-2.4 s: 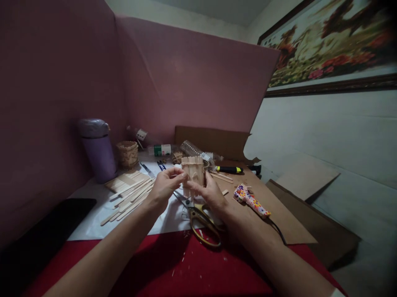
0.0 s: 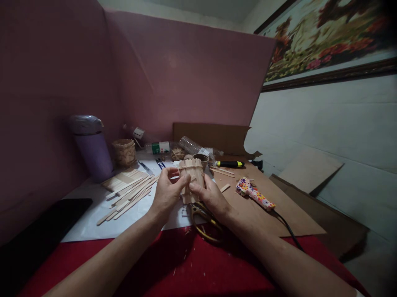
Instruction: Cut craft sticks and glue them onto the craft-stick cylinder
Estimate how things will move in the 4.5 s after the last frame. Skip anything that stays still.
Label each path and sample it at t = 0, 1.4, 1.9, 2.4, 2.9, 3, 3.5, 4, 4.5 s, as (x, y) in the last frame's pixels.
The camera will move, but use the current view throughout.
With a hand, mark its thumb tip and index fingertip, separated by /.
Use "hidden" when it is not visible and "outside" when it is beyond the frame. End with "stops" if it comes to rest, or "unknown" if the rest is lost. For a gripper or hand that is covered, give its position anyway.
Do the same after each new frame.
left hand: (190, 173)/(179, 170) (191, 174)/(183, 168) (194, 176)/(186, 168) (192, 173)/(184, 169) (193, 174)/(187, 169) (194, 175)/(188, 170) (198, 180)/(196, 169) (196, 180)/(195, 170) (194, 180)/(194, 170)
right hand: (189, 182)/(189, 174) (190, 182)/(193, 169) (191, 181)/(193, 170) (197, 176)/(192, 169) (193, 176)/(193, 171) (193, 176)/(192, 172) (196, 177)/(193, 169) (197, 175)/(192, 170) (194, 176)/(193, 170)

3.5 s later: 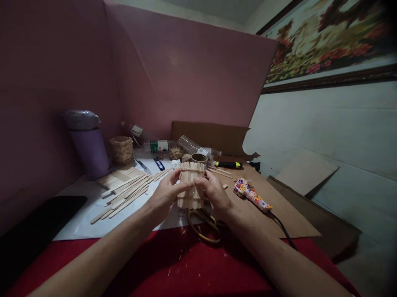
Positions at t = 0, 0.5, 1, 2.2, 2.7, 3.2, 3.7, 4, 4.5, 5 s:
craft-stick cylinder: (192, 185) (190, 185) (190, 186) (190, 186) (190, 185) (191, 185) (187, 181) (187, 182) (187, 182) (177, 173)
small cut craft-stick piece: hidden hidden hidden hidden hidden hidden (192, 179) (192, 178) (193, 178) (200, 173)
left hand: (196, 180)/(194, 169) (194, 180)/(193, 169) (192, 180)/(192, 169) (195, 181)/(190, 169) (194, 181)/(190, 169) (195, 180)/(190, 169) (193, 176)/(189, 167) (193, 176)/(191, 168) (194, 177)/(191, 169) (184, 168)/(178, 166)
right hand: (194, 177)/(191, 169) (195, 175)/(190, 169) (192, 176)/(191, 169) (192, 173)/(191, 169) (192, 175)/(191, 169) (197, 169)/(192, 170) (196, 177)/(194, 175) (195, 179)/(193, 178) (193, 176)/(195, 179) (200, 172)/(200, 176)

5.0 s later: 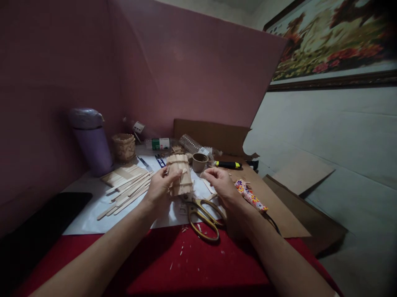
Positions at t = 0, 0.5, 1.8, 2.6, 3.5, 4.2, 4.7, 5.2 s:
craft-stick cylinder: (180, 174) (176, 172) (188, 177) (191, 182) stops
floral hot glue gun: (249, 196) (249, 196) (273, 166) (225, 184) (224, 185) (224, 183) stops
left hand: (187, 170)/(181, 167) (182, 169)/(178, 168) (191, 172)/(190, 167) (194, 178)/(195, 172) stops
right hand: (202, 174)/(201, 177) (207, 184)/(203, 188) (272, 172)/(256, 173) (221, 192)/(232, 216) (219, 192)/(233, 218) (221, 190)/(231, 215) (221, 191)/(232, 217) (221, 189)/(234, 216)

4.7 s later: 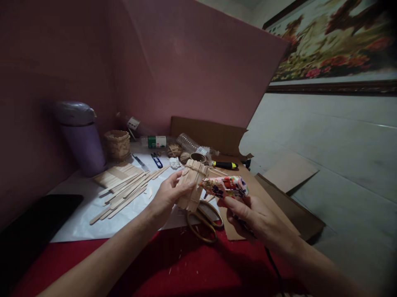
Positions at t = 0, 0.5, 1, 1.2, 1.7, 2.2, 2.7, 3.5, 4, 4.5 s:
craft-stick cylinder: (192, 185) (192, 186) (192, 185) (192, 186) (193, 185) (187, 179) (169, 166) (176, 172) (187, 179) (188, 183)
floral hot glue gun: (228, 189) (229, 188) (231, 187) (232, 187) (241, 180) (245, 182) (251, 193) stops
small cut craft-stick piece: hidden hidden hidden hidden hidden hidden hidden (205, 171) (201, 171) (196, 177)
left hand: (195, 182)/(193, 173) (195, 181)/(193, 173) (195, 181)/(193, 173) (195, 181)/(194, 173) (194, 179)/(194, 173) (189, 174)/(188, 171) (171, 163)/(172, 162) (177, 166)/(178, 168) (188, 173)/(191, 172) (191, 176)/(193, 173)
right hand: (223, 196)/(233, 222) (223, 194)/(235, 221) (225, 193)/(234, 214) (225, 193)/(232, 215) (236, 189)/(228, 205) (249, 184)/(248, 184) (210, 187)/(208, 190) (209, 177)/(207, 177) (205, 170)/(203, 171) (203, 175)/(197, 177)

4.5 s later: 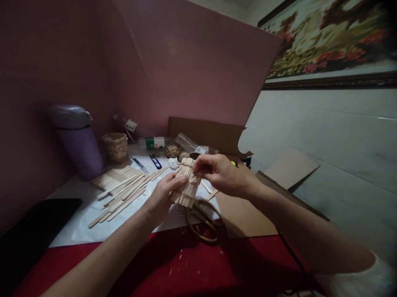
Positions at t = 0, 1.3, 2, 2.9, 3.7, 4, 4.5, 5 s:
right hand: (201, 174)/(194, 176) (199, 175)/(189, 178) (202, 177)/(191, 177) (201, 185)/(191, 180) (199, 187)/(190, 182) (203, 185)/(192, 179) (201, 189)/(189, 181) (194, 186)/(190, 183)

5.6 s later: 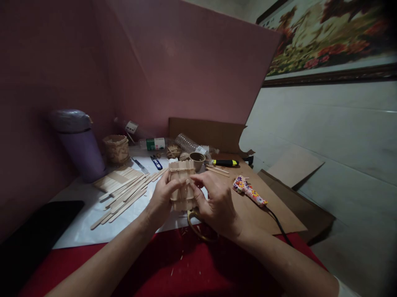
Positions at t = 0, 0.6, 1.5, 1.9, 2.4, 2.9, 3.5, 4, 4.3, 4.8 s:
craft-stick cylinder: (182, 185) (183, 185) (186, 188) (187, 189) (188, 187) (187, 186) (186, 185) (180, 182) (178, 179) (183, 176)
left hand: (186, 178)/(185, 169) (186, 178)/(187, 169) (190, 179)/(188, 173) (192, 180)/(188, 174) (196, 183)/(187, 170) unknown
right hand: (194, 184)/(189, 180) (199, 184)/(187, 180) (196, 181)/(186, 177) (197, 177)/(193, 178) (197, 176)/(197, 178) (203, 168)/(206, 174) (301, 135)/(315, 152) unknown

